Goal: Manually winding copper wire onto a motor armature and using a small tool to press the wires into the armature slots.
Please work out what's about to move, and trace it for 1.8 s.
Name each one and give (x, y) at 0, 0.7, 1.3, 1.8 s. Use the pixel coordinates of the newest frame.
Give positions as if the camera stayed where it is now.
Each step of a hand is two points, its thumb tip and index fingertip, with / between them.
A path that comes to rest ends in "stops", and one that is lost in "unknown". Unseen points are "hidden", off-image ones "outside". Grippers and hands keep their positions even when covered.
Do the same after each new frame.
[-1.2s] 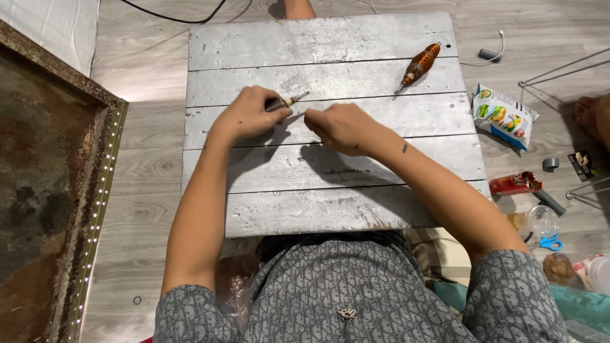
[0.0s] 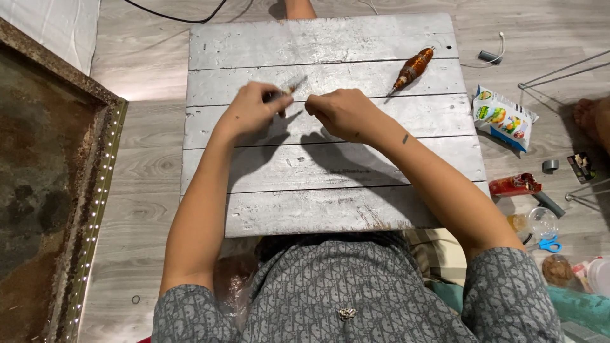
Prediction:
small dark pointed tool with metal tip: (284, 91) (289, 84) (299, 96) (304, 122)
copper-colored spindle-shaped wire spool: (413, 69) (401, 76) (387, 76) (386, 75)
left hand: (287, 103)/(283, 113) (299, 92)/(296, 106) (302, 109)/(301, 111) (314, 129)/(306, 130)
right hand: (322, 106)/(312, 110) (320, 102)/(310, 102) (330, 112)/(315, 111) (336, 114)/(320, 115)

